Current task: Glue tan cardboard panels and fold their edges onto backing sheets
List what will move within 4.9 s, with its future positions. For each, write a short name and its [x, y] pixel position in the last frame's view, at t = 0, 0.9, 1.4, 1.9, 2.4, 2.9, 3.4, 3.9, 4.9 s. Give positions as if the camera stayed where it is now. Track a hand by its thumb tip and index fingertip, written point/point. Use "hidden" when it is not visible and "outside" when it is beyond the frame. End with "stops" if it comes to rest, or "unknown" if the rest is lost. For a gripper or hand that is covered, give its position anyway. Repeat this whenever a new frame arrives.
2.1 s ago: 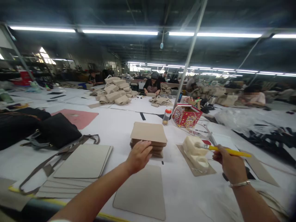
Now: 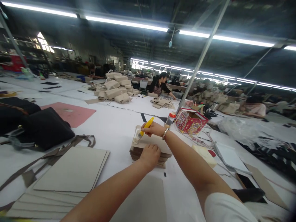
yellow-handled glue brush: [145, 128] [187, 142] [204, 191] [187, 209] [174, 221] [169, 210] [169, 207] [166, 205] [167, 203]
tan cardboard panel: [152, 141] [154, 139] [152, 139] [144, 172] [138, 206] [138, 199] [138, 198] [137, 197] [136, 197]
left hand: [158, 153]/[159, 151] [160, 152]/[158, 152] [145, 144]/[141, 140] [131, 199]/[123, 185] [113, 207]/[112, 210] [114, 202]/[111, 208] [116, 201]/[112, 208] [116, 201]/[111, 209] [113, 203]/[107, 207]
right hand: [142, 129]/[143, 129] [182, 142]/[182, 145] [201, 183]/[195, 176] [173, 201]/[180, 199] [165, 219]/[168, 218] [160, 209]/[164, 209] [161, 207]/[162, 205] [162, 208]/[162, 204] [160, 209]/[164, 203]

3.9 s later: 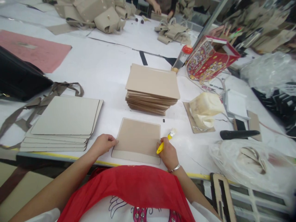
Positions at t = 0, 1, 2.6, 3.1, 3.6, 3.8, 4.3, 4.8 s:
yellow-handled glue brush: [165, 142] [165, 141] [234, 173] [259, 163] [290, 186] [274, 189] [176, 157] [162, 129]
narrow beige strip: hidden hidden hidden hidden outside outside [150, 171] [140, 128]
left hand: [119, 141]/[115, 145] [116, 142]/[112, 144] [133, 148]/[137, 142] unknown
right hand: [160, 144]/[161, 142] [159, 145]/[163, 141] [228, 164]/[221, 151] [253, 162]/[259, 160] [276, 175]/[280, 172] [253, 179]/[258, 173] [166, 158]/[169, 154] [156, 129]/[159, 126]

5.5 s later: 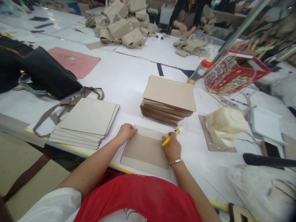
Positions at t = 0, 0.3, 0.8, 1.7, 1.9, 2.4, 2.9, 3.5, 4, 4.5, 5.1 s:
yellow-handled glue brush: [171, 138] [173, 137] [182, 139] [203, 167] [212, 175] [175, 168] [182, 170] [267, 130] [165, 75] [212, 79] [243, 129]
grey backing sheet: [89, 117] [89, 117] [89, 117] [89, 117] [89, 117] [91, 121] [147, 152] stops
narrow beige strip: [150, 133] [152, 134] [152, 135] [153, 142] [153, 142] [153, 142] hidden hidden hidden hidden hidden
left hand: [136, 130]/[133, 133] [137, 130]/[133, 133] [137, 130]/[131, 124] [164, 147]/[166, 147] [152, 145]/[157, 138] [92, 145]/[98, 141] [161, 186]/[167, 180] [146, 180]/[149, 157] [179, 119]/[178, 105] [178, 109]/[175, 104] [178, 110]/[172, 102]
right hand: [164, 137]/[168, 134] [166, 137]/[170, 134] [173, 140]/[178, 135] [197, 162]/[195, 156] [200, 165]/[199, 159] [164, 165]/[165, 159] [175, 166]/[177, 161] [283, 125]/[243, 116] [159, 71]/[159, 77] [213, 68]/[208, 73] [232, 127]/[225, 119]

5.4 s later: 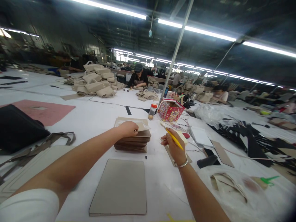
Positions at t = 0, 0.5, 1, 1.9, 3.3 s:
yellow-handled glue brush: [172, 136] [153, 154] [153, 184] [145, 180] [143, 177]
tan cardboard panel: [133, 126] [122, 131] [123, 182] [121, 178] [122, 177]
left hand: [137, 132]/[135, 132] [111, 146]/[108, 139] [98, 188]/[98, 193] [101, 179]/[94, 187] [100, 182]/[95, 185]
right hand: [168, 133]/[167, 128] [146, 151]/[149, 148] [146, 183]/[148, 181] [139, 179]/[142, 178] [138, 181]/[140, 177]

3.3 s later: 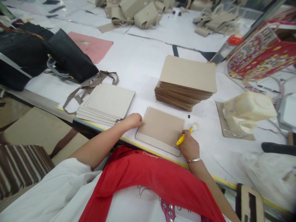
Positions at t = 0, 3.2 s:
yellow-handled glue brush: [186, 135] outside
tan cardboard panel: [162, 127] [174, 125]
right hand: [180, 136]/[183, 133] outside

